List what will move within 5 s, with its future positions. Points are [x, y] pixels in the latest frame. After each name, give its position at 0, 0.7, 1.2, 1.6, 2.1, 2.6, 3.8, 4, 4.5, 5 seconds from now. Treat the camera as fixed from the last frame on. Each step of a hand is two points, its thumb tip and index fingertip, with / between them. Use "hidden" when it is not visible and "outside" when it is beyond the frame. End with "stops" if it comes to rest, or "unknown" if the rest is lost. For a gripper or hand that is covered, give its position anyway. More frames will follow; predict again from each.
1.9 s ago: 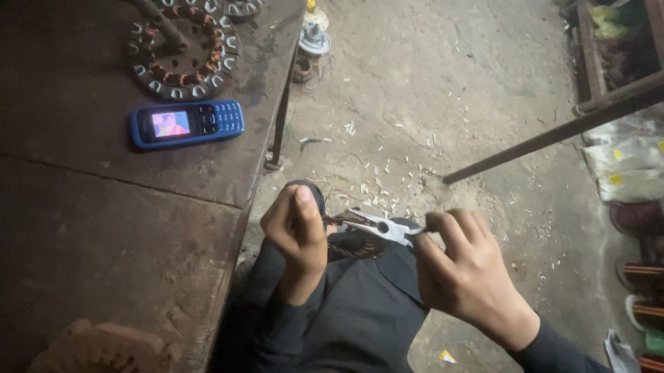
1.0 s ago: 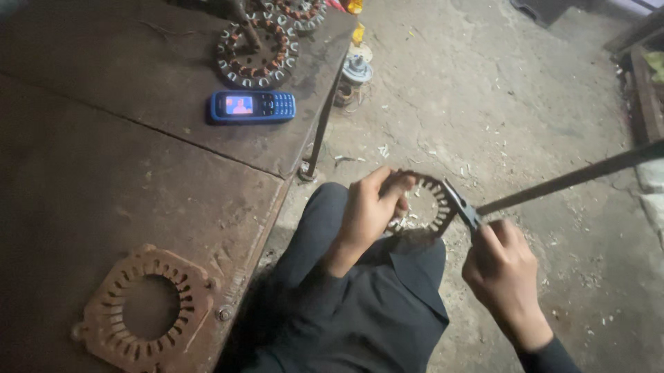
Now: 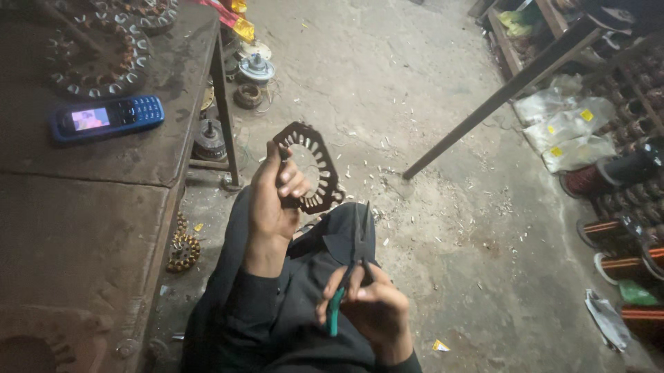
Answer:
rusty slotted stator lamination plate: [307, 169] [295, 184] [310, 182] [333, 175] [316, 185] [316, 184] [316, 193] [316, 192] [320, 199] [333, 205]
long-nose pliers with green grip: [361, 252] [329, 269] [342, 252] [356, 236] [330, 231] [376, 226] [379, 250] [382, 247] [388, 255] [398, 253]
left hand: [268, 147]/[286, 155] [268, 161]/[284, 165] [316, 202]/[300, 138] [328, 208]/[305, 136] [329, 239]/[324, 139] [340, 235]/[323, 132] [341, 245]/[335, 153] [339, 238]/[330, 151] [340, 249]/[339, 160] [351, 260]/[355, 176]
right hand: [364, 291]/[355, 294] [341, 311]/[327, 312] [349, 305]/[338, 306] [358, 287]/[347, 289] [333, 284]/[321, 278] [386, 248]/[385, 236] [384, 270]/[376, 255] [391, 267]/[390, 254] [395, 276]/[389, 267] [388, 285]/[385, 268]

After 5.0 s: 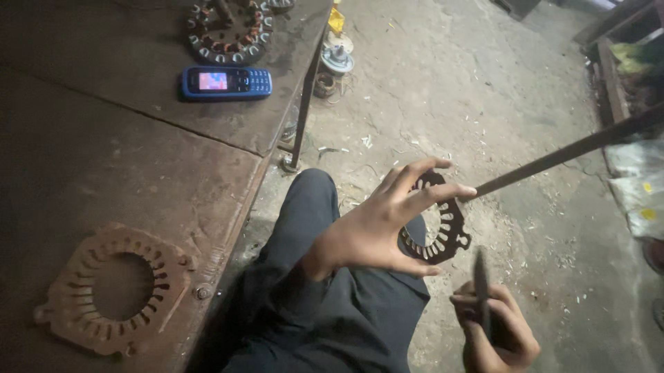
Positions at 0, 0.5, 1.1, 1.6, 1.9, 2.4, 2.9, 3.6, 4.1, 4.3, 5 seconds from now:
rusty slotted stator lamination plate: [431, 218] [428, 196] [406, 191] [412, 196] [419, 198] [425, 186] [430, 198] [440, 209] [431, 209] [428, 207] [426, 223]
long-nose pliers with green grip: [481, 285] [476, 272] [475, 265] [480, 269] [473, 274] [466, 272] [470, 282] [484, 288] [476, 294] [475, 294] [487, 314]
left hand: [434, 279]/[466, 193] [444, 264]/[450, 162] [428, 261]/[435, 153] [433, 259]/[442, 158] [433, 261]/[451, 163] [444, 231]/[458, 165] [449, 253]/[463, 172] [450, 268]/[477, 184] [443, 267]/[470, 190] [431, 262]/[466, 191] [429, 274]/[466, 217]
right hand: [462, 315]/[463, 297] [474, 295]/[475, 282] [491, 293]/[491, 278] [498, 300]/[499, 284] [474, 314]/[471, 299] [451, 317]/[453, 285] [462, 312]/[466, 293] [472, 328]/[477, 299] [472, 333]/[473, 315] [476, 331]/[478, 309] [507, 358]/[506, 335]

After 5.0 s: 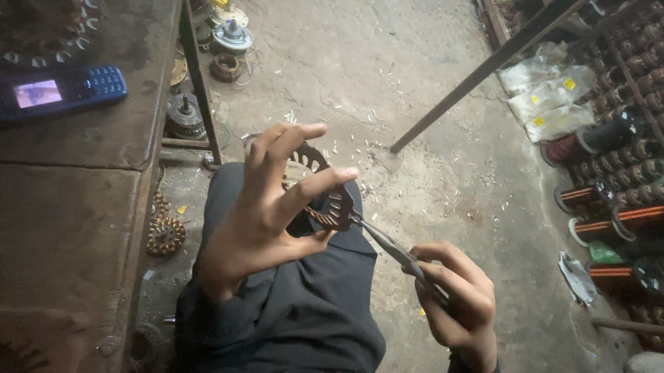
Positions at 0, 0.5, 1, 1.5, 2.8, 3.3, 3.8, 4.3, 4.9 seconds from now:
rusty slotted stator lamination plate: [320, 189] [363, 249] [368, 229] [378, 220] [346, 214] [349, 204] [335, 191] [330, 191] [328, 193]
long-nose pliers with green grip: [398, 253] [412, 295] [396, 280] [395, 264] [408, 281] [372, 273] [386, 265] [403, 269] [414, 259]
left hand: [340, 234]/[347, 173] [338, 312]/[384, 238] [346, 295]/[393, 209] [356, 289]/[398, 206] [334, 282]/[369, 218] [345, 265]/[369, 205] [348, 251]/[362, 197] [344, 247]/[360, 201] [330, 238]/[365, 207]
right hand: [422, 284]/[416, 266] [427, 314]/[423, 300] [408, 305]/[399, 297] [405, 297]/[395, 287] [426, 312]/[420, 297] [392, 312]/[384, 306] [394, 289]/[402, 275] [419, 290]/[419, 277] [449, 289]/[437, 276]

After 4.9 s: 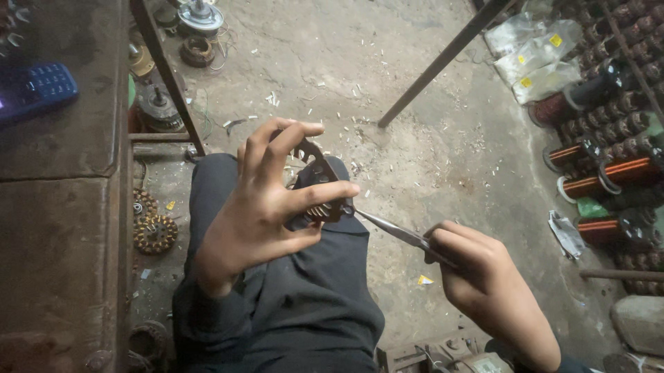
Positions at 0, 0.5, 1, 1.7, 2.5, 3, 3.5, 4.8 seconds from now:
rusty slotted stator lamination plate: [315, 179] [316, 169] [288, 158] [284, 160] [277, 155] [292, 166] [305, 149] [298, 128]
long-nose pliers with green grip: [410, 237] [405, 233] [373, 239] [341, 236] [358, 239] [393, 235] [401, 209] [356, 196]
left hand: [323, 225]/[355, 191] [336, 206]/[352, 171] [328, 166]/[325, 172] [331, 163]/[318, 180] [318, 170]/[322, 181] [331, 186]/[340, 191] [341, 167]/[357, 171] [334, 173]/[323, 106]
right hand: [447, 263]/[434, 252] [433, 273]/[421, 268] [404, 290]/[387, 282] [343, 288]/[338, 272] [387, 291]/[378, 284] [442, 261]/[432, 267] [442, 239]/[440, 245] [372, 241]/[356, 227]

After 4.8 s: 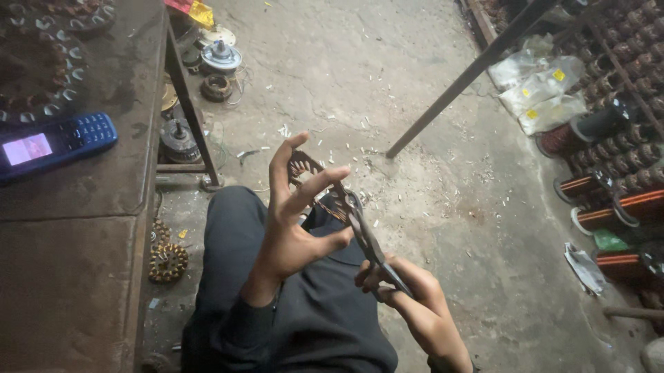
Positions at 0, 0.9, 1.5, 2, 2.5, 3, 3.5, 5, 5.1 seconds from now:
rusty slotted stator lamination plate: [319, 190] [350, 212] [354, 211] [345, 212] [334, 212] [326, 206] [339, 213] [281, 191] [280, 191]
long-nose pliers with green grip: [371, 249] [394, 261] [405, 260] [418, 282] [399, 268] [386, 257] [388, 258] [343, 231] [344, 229]
left hand: [351, 230]/[343, 173] [396, 256]/[368, 182] [385, 250]/[379, 193] [379, 249]/[335, 172] [373, 244]/[327, 178] [361, 232]/[320, 171] [370, 252]/[329, 173] [315, 221]/[281, 167] [311, 218]/[277, 166]
right hand: [388, 296]/[371, 280] [393, 289]/[386, 268] [407, 296]/[395, 276] [420, 312]/[409, 292] [415, 294]/[403, 269] [406, 280]/[397, 255] [403, 293]/[400, 268] [389, 265]/[371, 231] [391, 265]/[369, 229]

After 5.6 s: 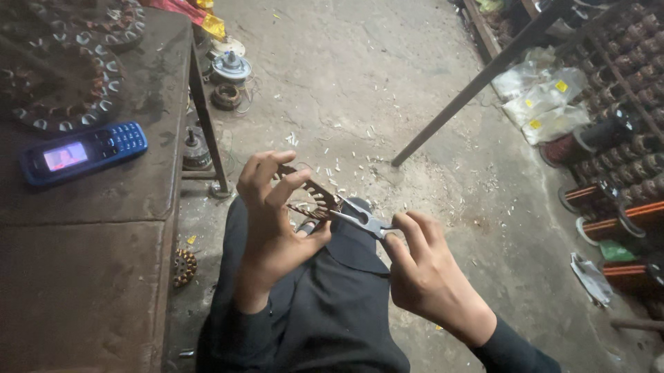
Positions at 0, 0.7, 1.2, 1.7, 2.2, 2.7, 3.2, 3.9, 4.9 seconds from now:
rusty slotted stator lamination plate: [308, 194] [250, 164] [285, 139] [263, 167] [265, 160] [244, 156] [246, 163] hidden [324, 185]
long-nose pliers with green grip: [372, 225] [338, 200] [312, 267] [292, 319] stops
left hand: [327, 222]/[304, 172] [286, 183]/[236, 130] [303, 172]/[281, 126] [248, 149]/[258, 140] [250, 149]/[258, 139] [252, 159]/[243, 145] [258, 158]/[259, 137] [266, 150]/[255, 135] [343, 177]/[341, 163]
right hand: [405, 260]/[388, 236] [354, 239]/[347, 218] [313, 287]/[307, 275] [308, 294]/[303, 282] [302, 290]/[297, 280] [297, 299]/[293, 290] [219, 188]/[201, 164] [119, 153]/[66, 108] [330, 190]/[334, 172]

